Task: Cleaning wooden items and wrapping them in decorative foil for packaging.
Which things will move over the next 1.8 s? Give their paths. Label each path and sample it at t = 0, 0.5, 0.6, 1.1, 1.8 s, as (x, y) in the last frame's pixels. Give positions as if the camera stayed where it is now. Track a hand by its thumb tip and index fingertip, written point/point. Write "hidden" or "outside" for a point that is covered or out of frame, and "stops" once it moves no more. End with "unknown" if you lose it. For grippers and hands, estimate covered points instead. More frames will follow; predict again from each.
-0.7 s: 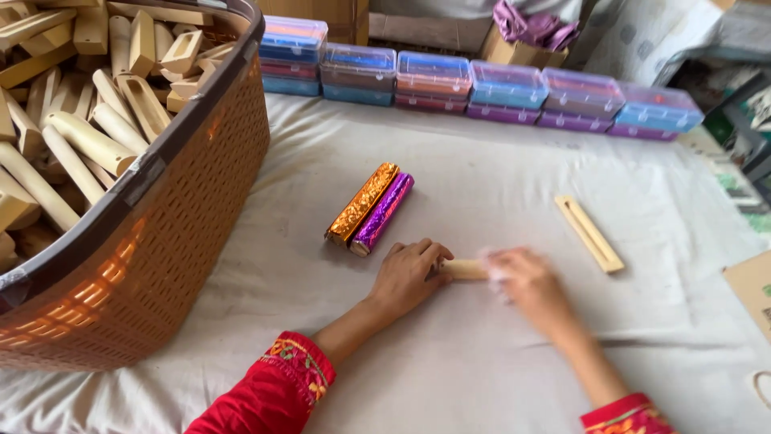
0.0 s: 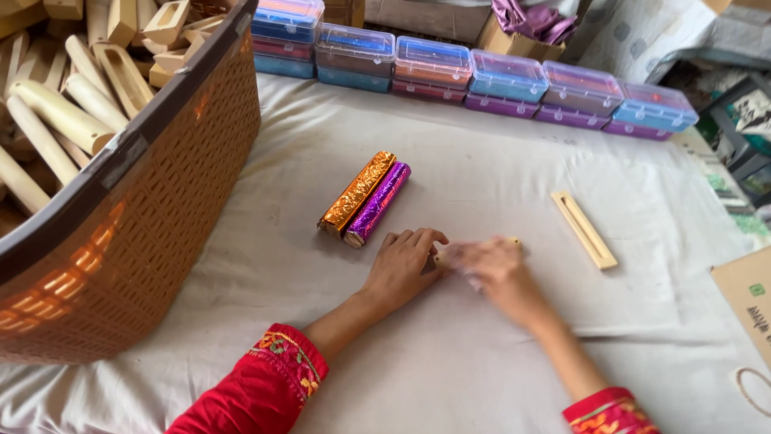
slotted wooden holder: (478, 252) (476, 254) (477, 252) (483, 249) (490, 237)
small pale pink cloth: (461, 264) (485, 259) (517, 252) (511, 260) (468, 253)
right hand: (480, 276)/(459, 258) (491, 273)/(473, 254) (518, 264)/(503, 243) (510, 266)/(499, 246) (480, 268)/(473, 244)

